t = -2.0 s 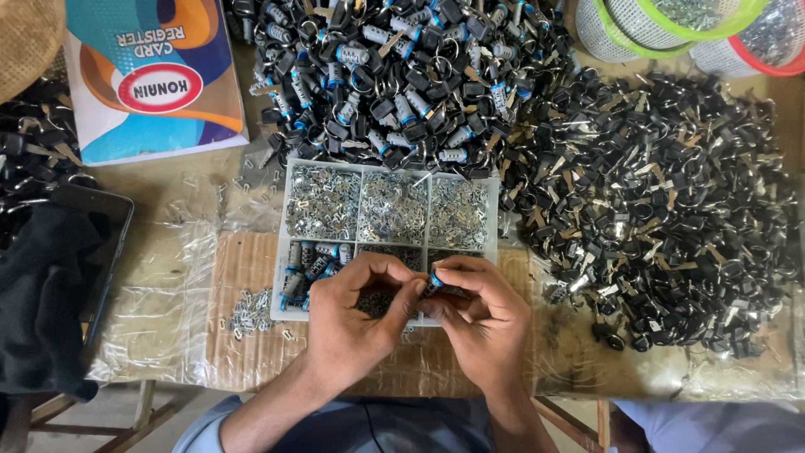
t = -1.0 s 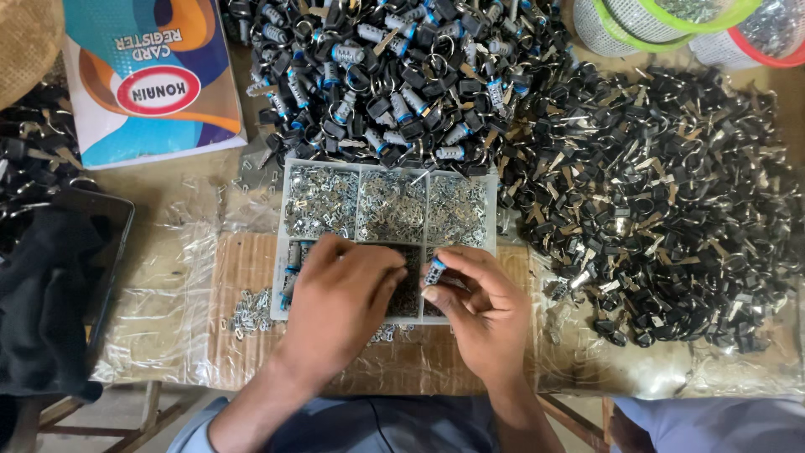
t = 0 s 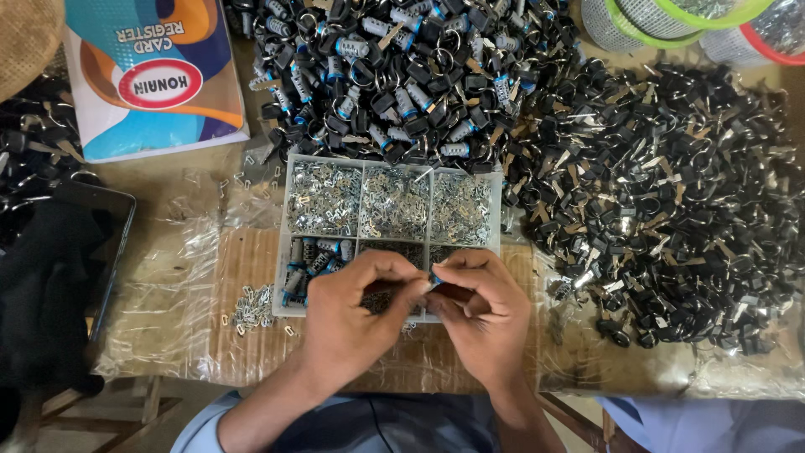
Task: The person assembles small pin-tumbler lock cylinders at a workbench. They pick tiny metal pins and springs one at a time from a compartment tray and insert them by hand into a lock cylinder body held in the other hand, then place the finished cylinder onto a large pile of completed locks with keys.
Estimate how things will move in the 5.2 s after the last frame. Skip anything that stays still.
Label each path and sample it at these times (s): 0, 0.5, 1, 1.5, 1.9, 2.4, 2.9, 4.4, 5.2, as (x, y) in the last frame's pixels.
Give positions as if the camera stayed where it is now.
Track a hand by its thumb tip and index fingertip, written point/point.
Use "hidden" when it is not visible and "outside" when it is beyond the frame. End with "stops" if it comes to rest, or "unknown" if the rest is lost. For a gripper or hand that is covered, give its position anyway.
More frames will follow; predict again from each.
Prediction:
grey lock cylinder with blue cap: (433, 282) (431, 293) (435, 270) (434, 281) (436, 272) (476, 291) (525, 394) (527, 350) outside
left hand: (421, 284)/(414, 274) (423, 300)/(408, 288) (391, 290)/(402, 261) (418, 279)/(410, 266) (397, 279)/(397, 266) (395, 297)/(396, 272) (597, 252)/(625, 225) (477, 373)/(468, 365) (394, 422)/(402, 390)
right hand: (430, 294)/(436, 270) (423, 303)/(434, 281) (430, 290)/(445, 256) (432, 295)/(446, 273) (430, 288)/(448, 260) (463, 313)/(483, 276) (514, 410)/(542, 383) (516, 368)/(542, 337) outside/(417, 451)

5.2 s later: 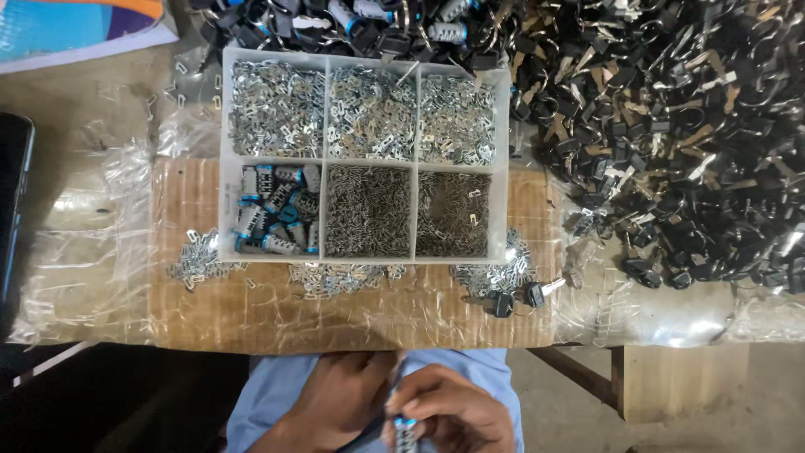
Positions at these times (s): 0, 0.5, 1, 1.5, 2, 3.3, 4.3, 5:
grey lock cylinder with blue cap: (405, 434) (389, 411) (478, 377) (477, 378) (422, 379) (425, 364) (429, 384) (448, 390)
left hand: (392, 379)/(399, 346) (353, 403)/(366, 356) (415, 335)/(440, 275) (403, 357)/(414, 318) (403, 379)/(394, 366) (409, 365)/(405, 352) (429, 389)/(420, 378) (423, 386)/(421, 364)
right hand: (439, 443)/(415, 410) (395, 427)/(392, 388) (474, 403)/(492, 358) (465, 406)/(490, 360) (417, 405)/(426, 355) (418, 389)/(429, 342) (419, 417)/(432, 366) (442, 412)/(458, 367)

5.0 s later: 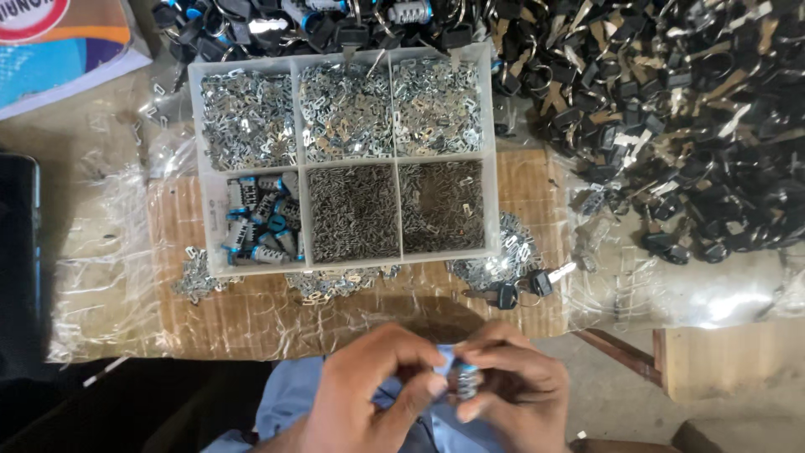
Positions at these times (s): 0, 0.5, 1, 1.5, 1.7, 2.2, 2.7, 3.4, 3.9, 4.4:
grey lock cylinder with blue cap: (467, 381) (447, 372) (414, 370) (452, 369) (444, 361) (405, 412) (449, 362) (427, 357) (451, 362) (433, 359)
left hand: (439, 379)/(434, 358) (378, 364)/(379, 352) (391, 396)/(397, 383) (388, 350)/(391, 310) (394, 379)/(389, 365) (399, 412)/(394, 367) (373, 361)/(370, 328) (406, 379)/(399, 372) (381, 359)/(375, 329) (418, 379)/(413, 373)
right hand: (462, 403)/(475, 357) (442, 397)/(453, 348) (419, 399)/(420, 354) (446, 395)/(456, 343) (437, 387)/(447, 337) (408, 433)/(402, 406) (444, 387)/(452, 341) (424, 386)/(427, 339) (446, 388)/(454, 341) (431, 386)/(436, 340)

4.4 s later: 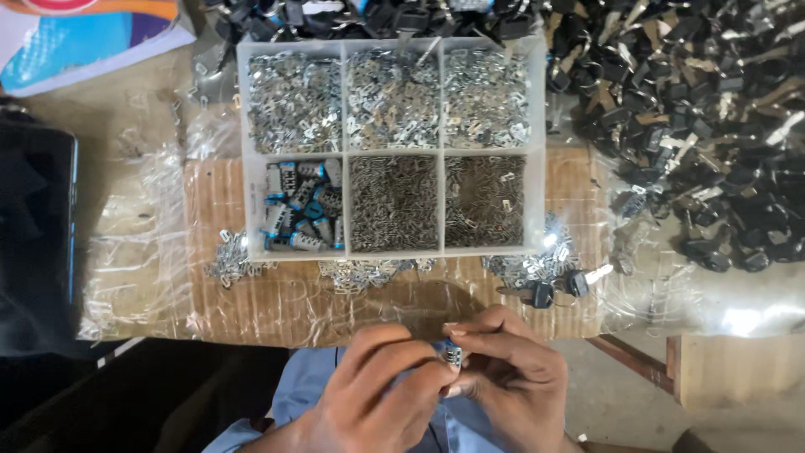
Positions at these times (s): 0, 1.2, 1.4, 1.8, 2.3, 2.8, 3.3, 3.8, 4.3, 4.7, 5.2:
grey lock cylinder with blue cap: (453, 355) (429, 345) (431, 345) (440, 341) (449, 355) (457, 350) (439, 313) (431, 315) (427, 316) (431, 309) (454, 316)
pair of black-headed keys on a ring: (560, 288) (368, 359) (363, 352) (377, 342) (422, 366) (392, 350) (375, 372) (413, 353) hidden hidden hidden
left hand: (440, 374)/(437, 368) (391, 345)/(364, 352) (384, 349)/(361, 350) (393, 334)/(365, 347) (413, 374)/(400, 366) (400, 360)/(390, 352) (371, 362)/(379, 348) (425, 347)/(426, 328) (431, 369)/(435, 340) (439, 345)/(438, 330) (440, 355)/(435, 327)
right hand: (449, 381)/(457, 336) (447, 341)/(434, 329) (451, 340)/(439, 332) (453, 338)/(447, 330) (450, 357)/(457, 348) (454, 344)/(465, 334) (446, 319)/(445, 307) (445, 326)/(443, 307) (451, 335)/(442, 309) (446, 322)/(442, 305) (454, 316)/(464, 298)

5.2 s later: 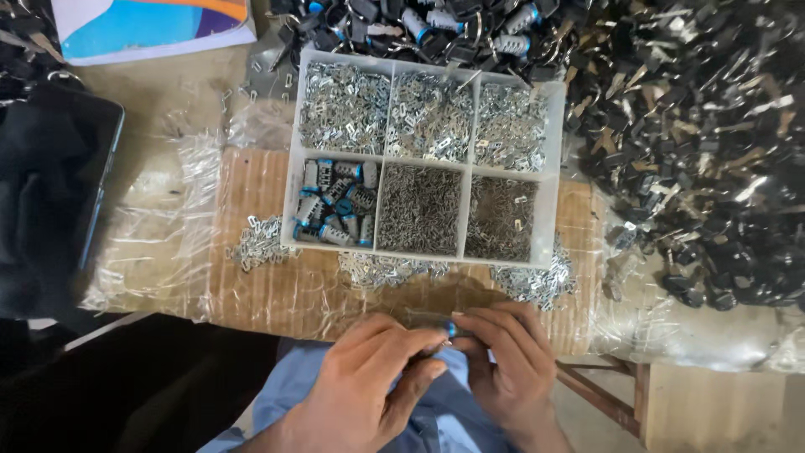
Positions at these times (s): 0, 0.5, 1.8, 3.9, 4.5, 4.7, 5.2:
grey lock cylinder with blue cap: hidden hidden hidden hidden (467, 202) (470, 203) (465, 221)
left hand: (435, 363)/(433, 336) (417, 359)/(414, 343) (380, 372)/(389, 365) (355, 222)/(369, 196) (418, 222)/(416, 211) (428, 224)/(424, 213) (450, 223)/(443, 212)
right hand: (448, 330)/(461, 313) (439, 332)/(445, 320) (446, 343)/(456, 328) (669, 337)/(627, 243) (484, 204)/(467, 180) (480, 212)/(471, 183) (477, 243)/(477, 207)

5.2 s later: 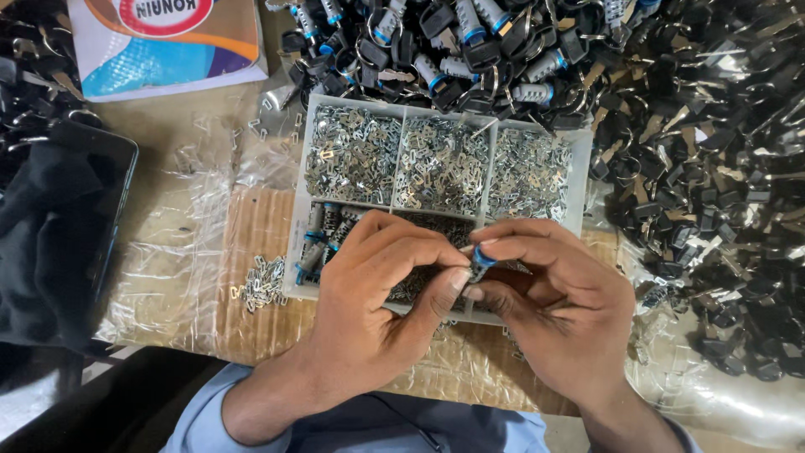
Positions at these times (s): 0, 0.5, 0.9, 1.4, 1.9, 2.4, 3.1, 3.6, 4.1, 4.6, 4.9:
grey lock cylinder with blue cap: (478, 264) (487, 246) (480, 249) (480, 255) (472, 270) (474, 268) (484, 245) (468, 261) (478, 251) (478, 256) (475, 260)
left hand: (458, 277)/(452, 264) (447, 269)/(437, 259) (451, 265)/(447, 250) (449, 267)/(453, 252) (455, 268)/(441, 255) (457, 268)/(437, 260) (432, 271)/(444, 243) (457, 256)/(445, 240) (452, 263)/(459, 244) (440, 261)/(445, 247) (453, 273)/(448, 264)
right hand: (490, 287)/(491, 253) (483, 271)/(497, 229) (477, 276)/(489, 233) (482, 283)/(488, 242) (480, 292)/(484, 259) (480, 291)/(482, 259) (482, 272)/(494, 224) (480, 283)/(479, 246) (485, 277)/(489, 234) (484, 280)/(491, 245) (484, 279)/(487, 249)

